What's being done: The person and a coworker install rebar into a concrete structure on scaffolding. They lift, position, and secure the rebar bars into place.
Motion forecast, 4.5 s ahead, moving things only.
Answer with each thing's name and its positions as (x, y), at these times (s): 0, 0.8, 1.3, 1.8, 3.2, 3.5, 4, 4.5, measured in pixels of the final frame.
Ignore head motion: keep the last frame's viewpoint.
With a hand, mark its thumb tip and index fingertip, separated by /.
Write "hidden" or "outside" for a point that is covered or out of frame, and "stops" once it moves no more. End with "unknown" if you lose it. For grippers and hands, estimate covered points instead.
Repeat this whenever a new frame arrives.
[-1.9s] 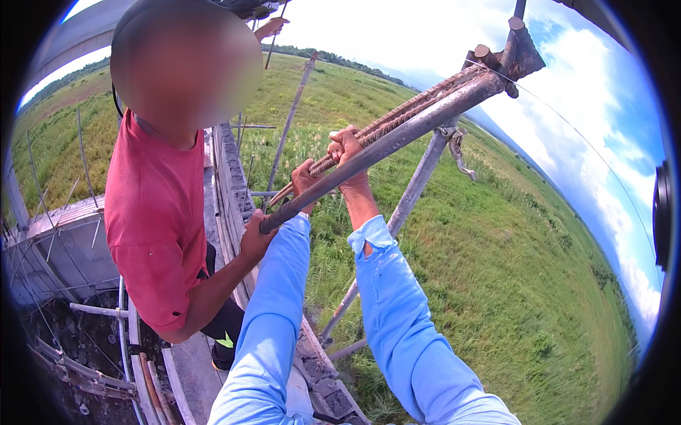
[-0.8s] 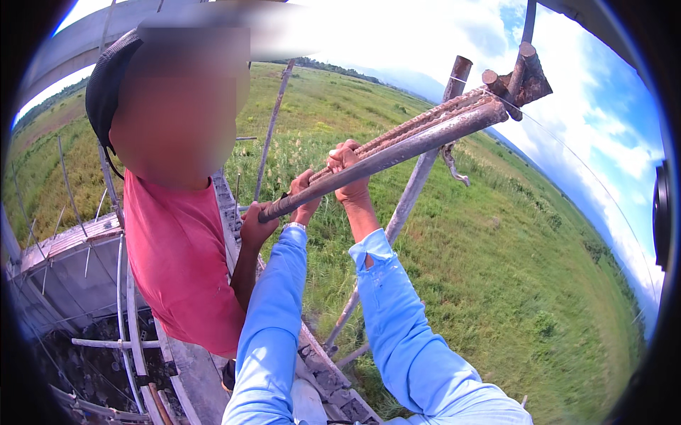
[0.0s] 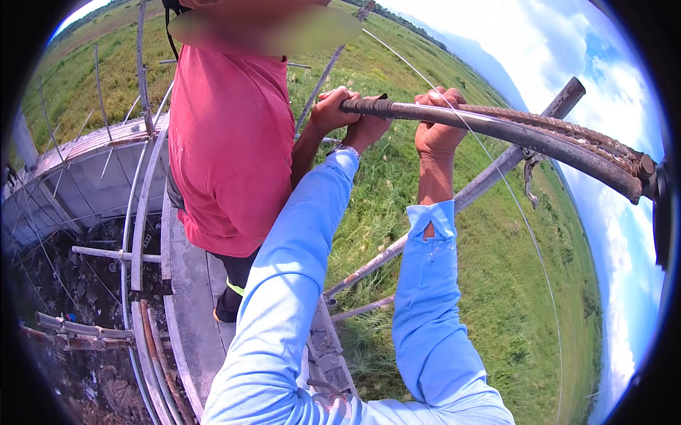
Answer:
rusty rebar bending tool: (495, 115) (485, 107) (479, 104) (476, 104) (472, 117) (463, 138) (475, 149) (478, 179)
left hand: (391, 113)/(383, 110) (386, 105)/(379, 103) (381, 97)/(375, 95) (380, 97)/(375, 95) (373, 117)/(367, 113) (362, 128)/(358, 122) (367, 133)/(361, 125) (389, 146)/(385, 140)
right hand: (435, 92)/(439, 106) (435, 84)/(444, 106) (434, 80)/(445, 102) (436, 80)/(446, 103) (429, 93)/(437, 116) (420, 105)/(430, 128) (412, 106)/(420, 126) (425, 128)/(430, 143)

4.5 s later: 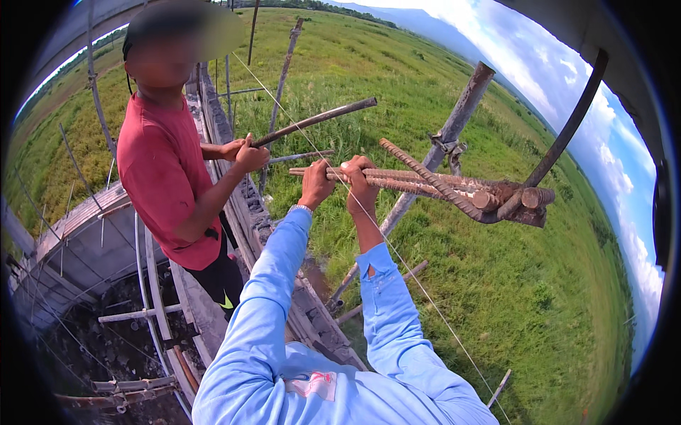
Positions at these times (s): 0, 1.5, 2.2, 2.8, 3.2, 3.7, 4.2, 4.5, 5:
rusty rebar bending tool: (410, 182) (404, 155) (402, 155) (400, 145) (388, 147) (385, 149) (391, 148) (395, 145) (399, 147)
left hand: (333, 172)/(329, 168) (316, 157)/(308, 159) (315, 176)/(310, 173) (313, 181)/(303, 175) (306, 178)/(301, 165) (306, 174)/(297, 166) (305, 173)/(295, 162) (304, 175)/(296, 165) (304, 173)/(296, 171)
right hand: (345, 164)/(351, 175) (324, 151)/(329, 160) (332, 159)/(345, 172) (329, 159)/(343, 170) (333, 161)/(348, 173) (333, 159)/(347, 173) (328, 159)/(335, 174) stops

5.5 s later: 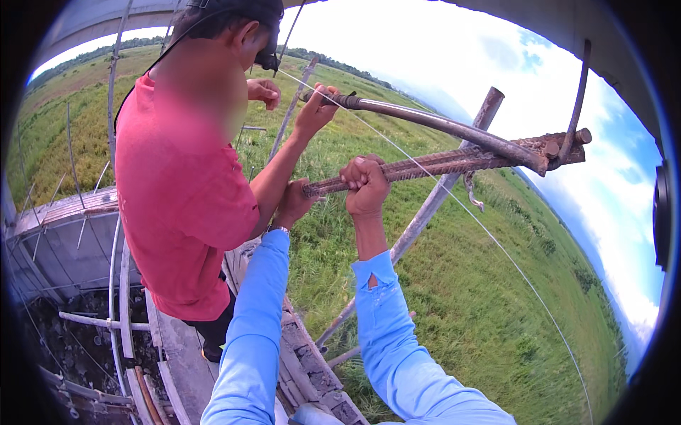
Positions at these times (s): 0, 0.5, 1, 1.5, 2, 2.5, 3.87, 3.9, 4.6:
rusty rebar bending tool: (420, 167) (414, 164) (404, 165) (412, 168) (409, 168) (408, 169) (425, 165) (425, 166) (413, 162)

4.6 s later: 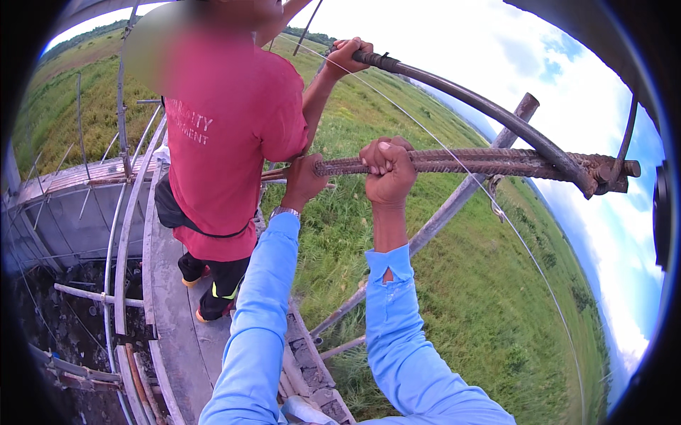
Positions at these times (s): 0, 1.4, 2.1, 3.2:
rusty rebar bending tool: (442, 161) (435, 164) (446, 177) (438, 173)
left hand: (327, 174)/(320, 168) (322, 165)/(317, 154) (326, 174)/(318, 169) (326, 180)/(318, 176)

